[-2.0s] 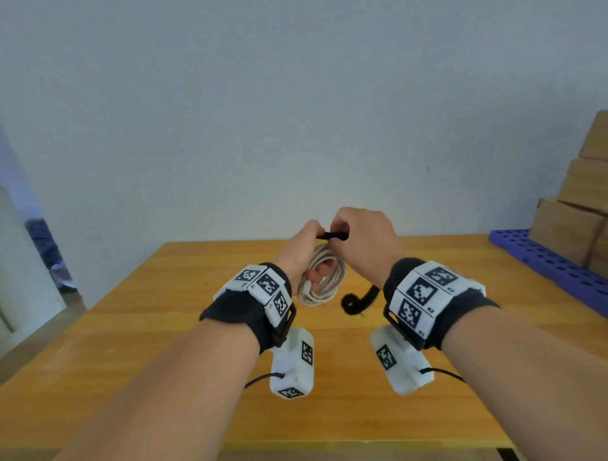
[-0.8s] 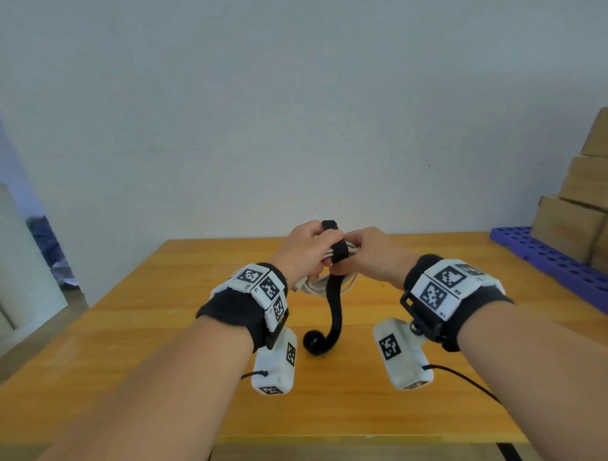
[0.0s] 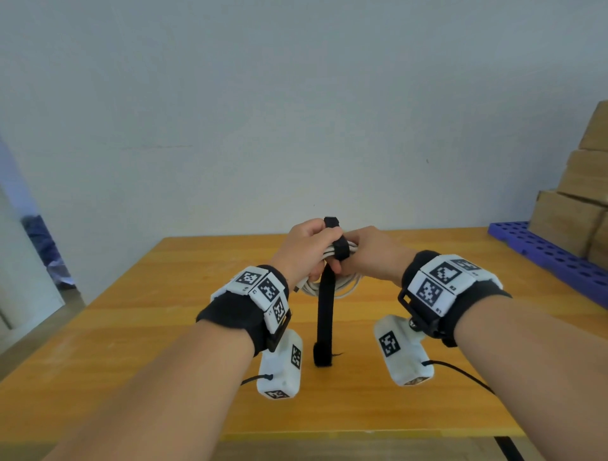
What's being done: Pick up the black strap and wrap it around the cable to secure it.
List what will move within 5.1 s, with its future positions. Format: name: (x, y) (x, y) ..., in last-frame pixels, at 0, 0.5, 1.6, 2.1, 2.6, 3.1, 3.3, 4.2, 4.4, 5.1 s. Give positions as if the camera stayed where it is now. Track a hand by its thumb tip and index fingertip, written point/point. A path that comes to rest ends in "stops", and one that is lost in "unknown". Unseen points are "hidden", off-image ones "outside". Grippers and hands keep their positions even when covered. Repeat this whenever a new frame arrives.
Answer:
coiled white cable: (333, 271) (334, 271) (317, 279) (307, 270) (310, 268) (325, 271) (326, 273) (335, 289) (329, 299) (321, 279)
black strap: (327, 283) (328, 279) (328, 237) (312, 248) (314, 268) (325, 259) (327, 263) (339, 257) (349, 267) (324, 250)
left hand: (339, 229)/(339, 242) (340, 229)/(341, 241) (313, 235)/(322, 247) (311, 233)/(309, 234) (312, 250)/(316, 235) (328, 258)/(334, 236) (325, 261)/(335, 240) (349, 258)/(342, 257) (344, 265)/(342, 270) (321, 236)/(321, 255)
right hand: (336, 268)/(336, 267) (336, 268)/(331, 264) (334, 224)/(338, 201) (329, 253)/(316, 241) (324, 256)/(327, 229) (326, 270)/(324, 250) (330, 272)/(321, 253) (350, 250)/(353, 243) (368, 237)/(372, 231) (334, 258)/(333, 241)

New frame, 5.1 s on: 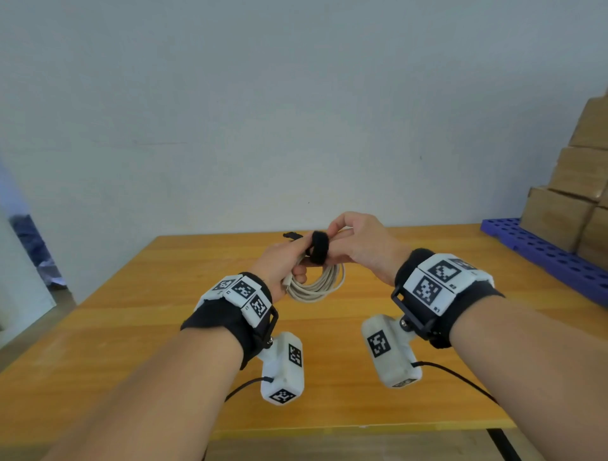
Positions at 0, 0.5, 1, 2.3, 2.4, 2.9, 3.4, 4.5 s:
coiled white cable: (315, 276) (314, 271) (317, 281) (324, 282) (324, 283) (325, 288) (325, 295) (328, 300)
black strap: (318, 247) (311, 249) (316, 255) (325, 256) (326, 258) (331, 259) (335, 271) (345, 276)
left hand: (316, 233)/(315, 251) (306, 258)/(313, 247) (310, 266)/(319, 251) (330, 261)/(323, 251) (330, 263)/(323, 253) (325, 267)/(327, 261) (328, 252)/(326, 250) (336, 258)/(332, 248)
right hand: (329, 255)/(327, 238) (331, 243)/(328, 235) (319, 265)/(317, 248) (340, 261)/(328, 270) (336, 263)/(323, 274) (333, 270)/(325, 275) (345, 281)/(341, 272) (348, 260)/(352, 253)

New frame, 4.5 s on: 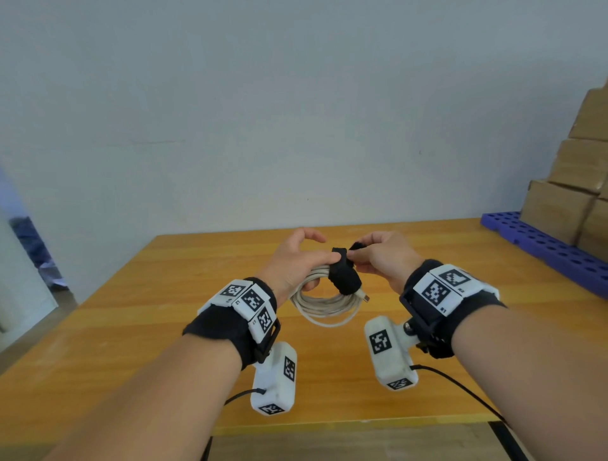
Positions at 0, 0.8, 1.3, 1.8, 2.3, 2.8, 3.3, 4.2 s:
coiled white cable: (328, 296) (347, 298) (334, 312) (323, 305) (326, 295) (324, 288) (323, 292) (353, 278)
black strap: (345, 272) (366, 280) (354, 285) (344, 274) (339, 265) (334, 268) (337, 275) (360, 257)
left hand: (336, 253)/(331, 244) (355, 290)/(362, 263) (350, 285)/(347, 287) (342, 277)/(337, 283) (332, 274)/(337, 258) (326, 270)/(326, 263) (327, 273)/(331, 261) (334, 255)/(342, 261)
right hand: (347, 256)/(351, 249) (352, 264)/(353, 258) (351, 261)/(357, 255) (348, 242)/(351, 235) (340, 239)/(342, 233) (332, 254)/(330, 250) (333, 264)/(337, 263) (353, 264)/(350, 261)

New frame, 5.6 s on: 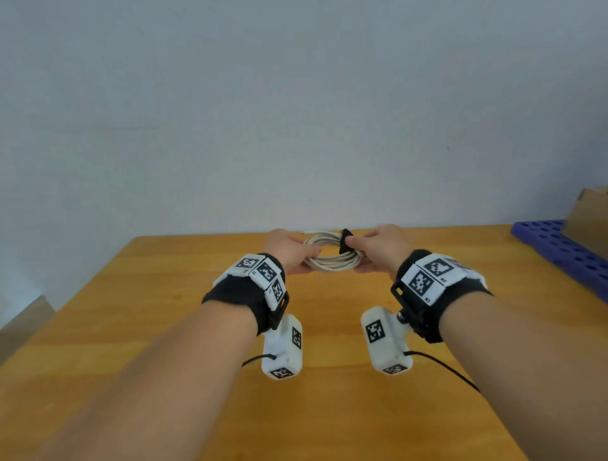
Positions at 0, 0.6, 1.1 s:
coiled white cable: (333, 251) (326, 262) (323, 262)
left hand: (322, 250)/(307, 243) (313, 263)/(310, 262) (306, 260)/(307, 262)
right hand: (345, 239)/(354, 249) (334, 256)/(343, 256) (342, 256)/(344, 259)

